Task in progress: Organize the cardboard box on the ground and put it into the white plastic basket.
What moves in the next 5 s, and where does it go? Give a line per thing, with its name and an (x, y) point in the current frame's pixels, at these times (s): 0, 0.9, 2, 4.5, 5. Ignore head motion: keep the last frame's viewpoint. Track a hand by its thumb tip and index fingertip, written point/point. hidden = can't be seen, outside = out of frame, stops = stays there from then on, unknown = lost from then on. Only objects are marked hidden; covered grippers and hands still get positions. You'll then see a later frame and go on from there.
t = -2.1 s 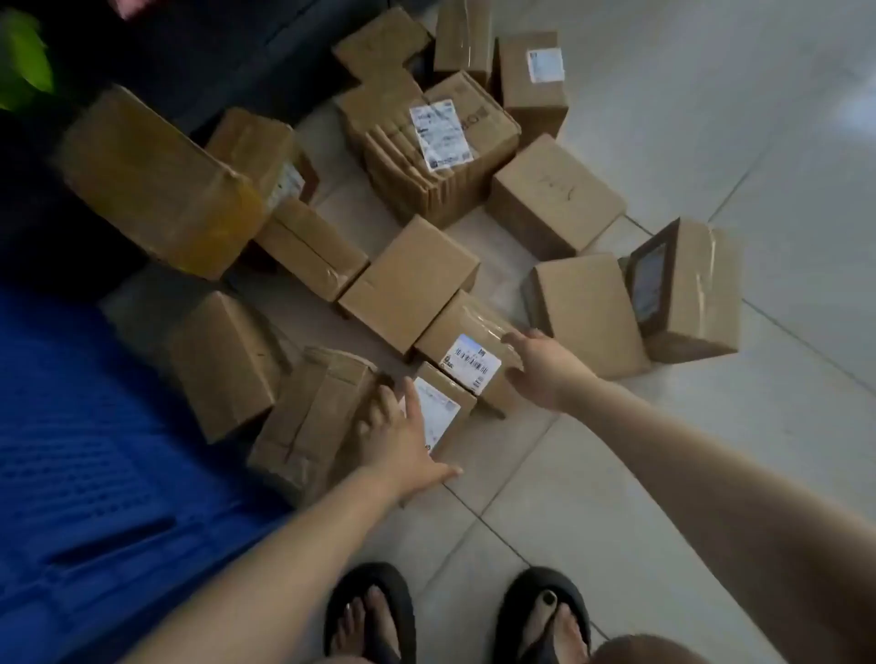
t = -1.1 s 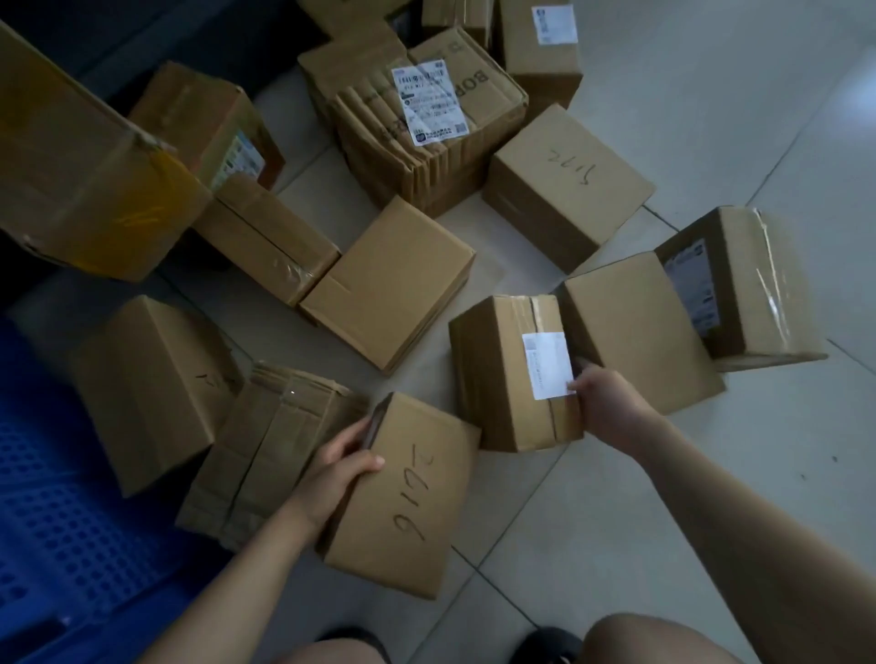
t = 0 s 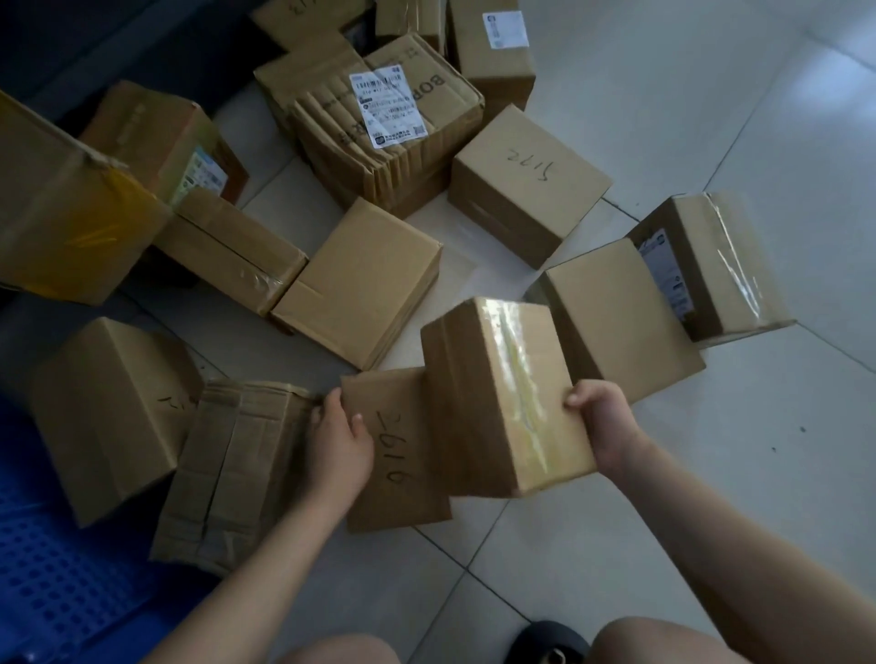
small taped cardboard box with barcode label: (506, 397) (508, 430) (562, 471) hidden hidden
left hand: (355, 410)/(339, 390) (504, 432)/(482, 382) (539, 332)/(538, 322) unknown
right hand: (571, 412)/(523, 399) (596, 386)/(581, 390) (627, 334)/(590, 326) unknown

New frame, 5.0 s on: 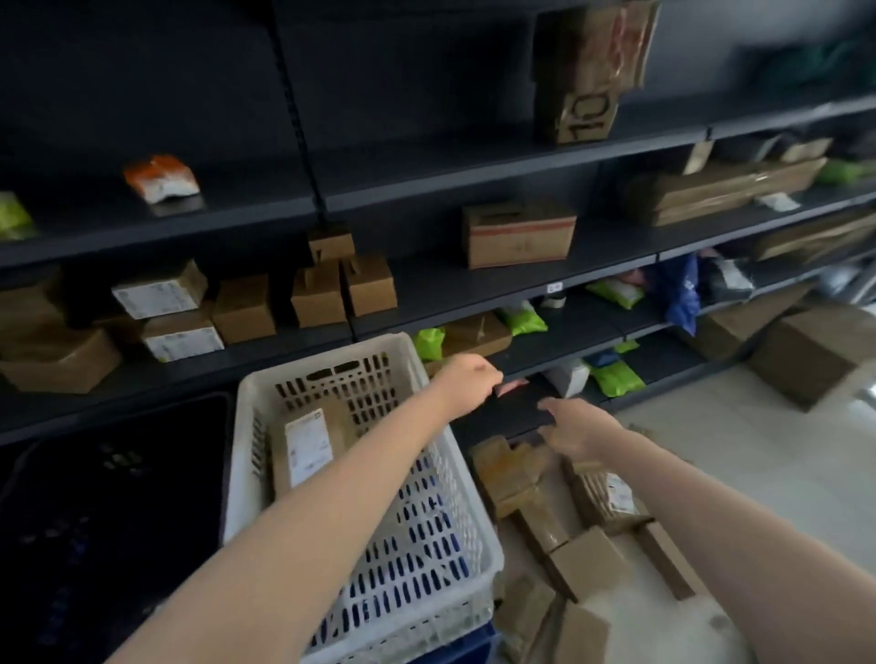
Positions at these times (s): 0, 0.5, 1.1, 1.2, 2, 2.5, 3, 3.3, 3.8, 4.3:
cardboard box marked 2616: (580, 635) (580, 635) (580, 635) (580, 635) (613, 636) (632, 620) (641, 591) (647, 591) (721, 500) (741, 367)
cardboard box marked 2615: (671, 559) (671, 559) (671, 559) (671, 559) (659, 598) (654, 577) (663, 598) (619, 552) (720, 569) (709, 472)
left hand: (498, 372)/(503, 382) (648, 411)/(643, 423) (609, 572)/(601, 569) (608, 592)/(588, 586) (601, 605)/(581, 614) (619, 616)/(613, 614) (619, 553)/(625, 565) (625, 560)/(641, 577) (678, 466)/(698, 490) (666, 348)/(717, 370)
right hand: (540, 426)/(540, 401) (722, 432)/(711, 427) (658, 577)/(659, 565) (654, 590)/(664, 559) (656, 587)/(680, 581) (655, 595)/(667, 586) (658, 606)/(655, 598) (658, 586)/(652, 591) (734, 479)/(725, 494) (716, 330)/(724, 361)

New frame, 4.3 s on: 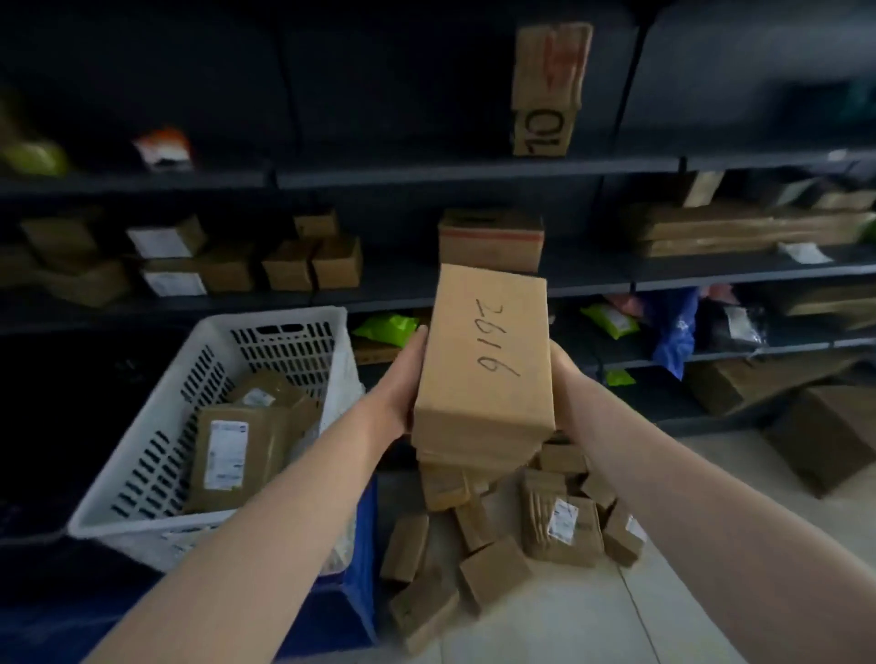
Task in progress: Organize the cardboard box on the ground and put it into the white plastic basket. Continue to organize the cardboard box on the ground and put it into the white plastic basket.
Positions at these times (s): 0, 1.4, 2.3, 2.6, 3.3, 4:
cardboard box marked 2616: (485, 356) (64, 397) stops
cardboard box marked 2615: (476, 456) (95, 440) stops
cardboard box with yellow tape: (443, 486) (443, 486) (443, 486) (443, 486) (450, 467) (507, 471)
left hand: (438, 331)/(469, 357) (42, 345)/(64, 352) (490, 440)/(485, 441) (539, 456)/(534, 463) (482, 496)/(450, 487) (523, 497)/(506, 461)
right hand: (518, 331)/(503, 357) (154, 388)/(191, 375) (576, 516)/(595, 501) (617, 513)/(625, 509) (550, 547)/(560, 548) (555, 546)/(562, 548)

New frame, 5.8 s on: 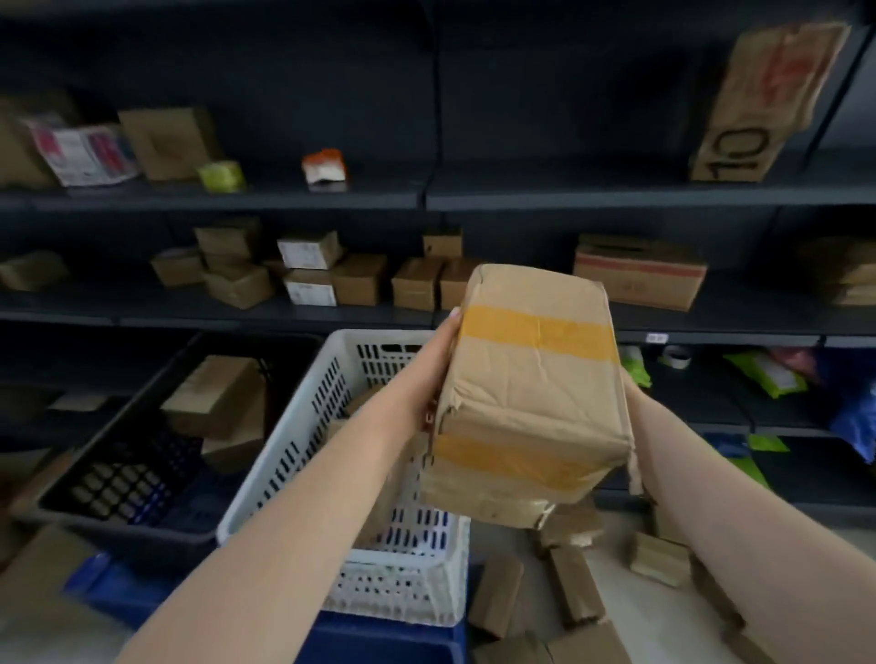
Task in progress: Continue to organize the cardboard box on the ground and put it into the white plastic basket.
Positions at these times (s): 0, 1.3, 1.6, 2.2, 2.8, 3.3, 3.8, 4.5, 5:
cardboard box with yellow tape: (531, 381) (433, 394) (433, 394) (433, 394) hidden hidden hidden hidden hidden
crumpled printed cardboard box: (493, 493) (349, 504) stops
smooth cardboard box with shipping label: (589, 646) (589, 646) (589, 646) (589, 646) (589, 646) (609, 663) (639, 634) stops
left hand: (467, 305)/(501, 350) (373, 386)/(365, 394) (478, 424)/(468, 431) (672, 516)/(665, 524) outside/(553, 624) (561, 641)/(553, 596) (578, 615)/(589, 637) (568, 620)/(573, 635) (567, 661)/(559, 642)
right hand: (576, 358)/(566, 364) (451, 417)/(454, 425) (535, 472)/(541, 477) (783, 557)/(773, 561) (639, 655)/(637, 662) outside/(630, 643) (645, 642)/(644, 646) (625, 660)/(618, 655) (614, 652)/(656, 631)

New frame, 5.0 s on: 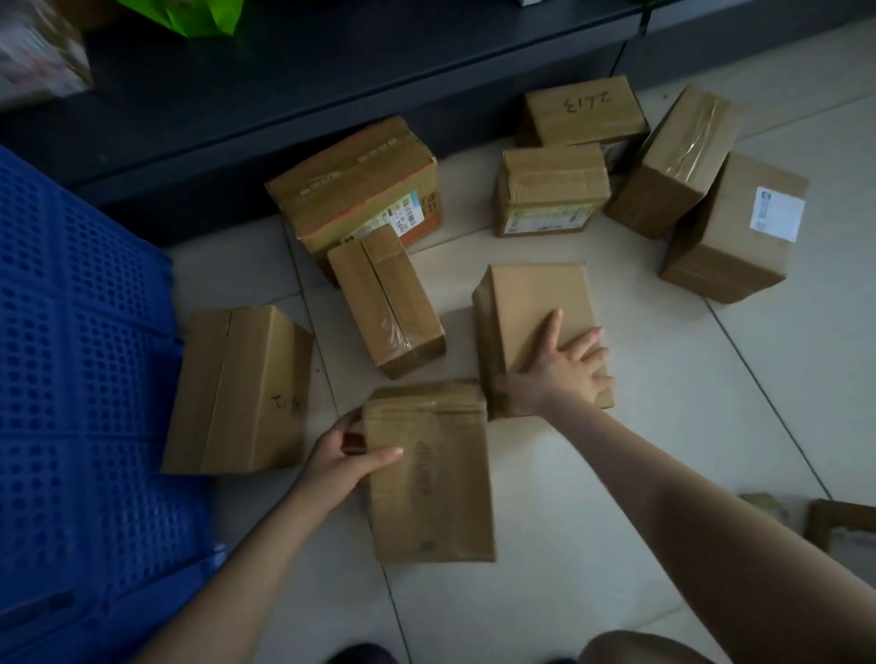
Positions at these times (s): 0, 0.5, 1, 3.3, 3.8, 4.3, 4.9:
worn cardboard box with clear tape: (428, 472) (455, 478) (453, 480) hidden hidden hidden hidden
smooth cardboard box with shipping label: (541, 337) (581, 330) (560, 335) hidden hidden hidden hidden
left hand: (401, 446)/(385, 416) (423, 395)/(404, 365) (429, 399)/(427, 351) unknown
right hand: (491, 380)/(562, 307) (574, 319)/(615, 333) (577, 370)/(570, 355) unknown

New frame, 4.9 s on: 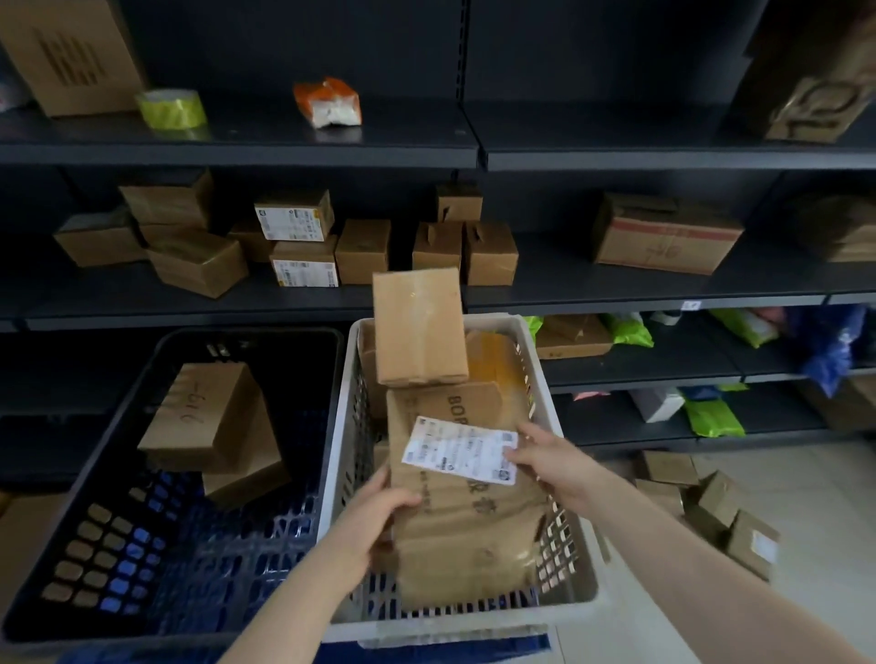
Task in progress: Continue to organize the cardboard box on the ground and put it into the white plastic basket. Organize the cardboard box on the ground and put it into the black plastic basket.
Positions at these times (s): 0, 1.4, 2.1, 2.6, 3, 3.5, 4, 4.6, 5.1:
crumpled printed cardboard box: (463, 486) (542, 508) hidden hidden hidden hidden hidden hidden hidden
cardboard box marked 2612: (525, 560) (525, 560) (526, 557) (546, 561) (565, 565) (571, 562) (552, 559) (552, 559) (567, 587)
cardboard box marked 2614: (583, 534) (583, 534) (583, 534) (607, 546) (602, 554) (604, 553) (589, 541) (588, 536) (553, 548)
left hand: (432, 504)/(422, 467) (703, 472)/(695, 471) (549, 560)/(519, 532) (535, 553)/(531, 549) (571, 562)/(552, 560) (566, 557)/(547, 530) (604, 559)/(589, 533) (572, 527)/(554, 514) (531, 534)/(552, 541)
right hand: (501, 452)/(496, 430) (813, 486)/(813, 496) (573, 542)/(591, 517) (631, 551)/(626, 550) (605, 562)/(609, 549) (619, 564)/(617, 549) (615, 558)/(614, 549) (600, 538)/(605, 539) (575, 543)/(561, 550)

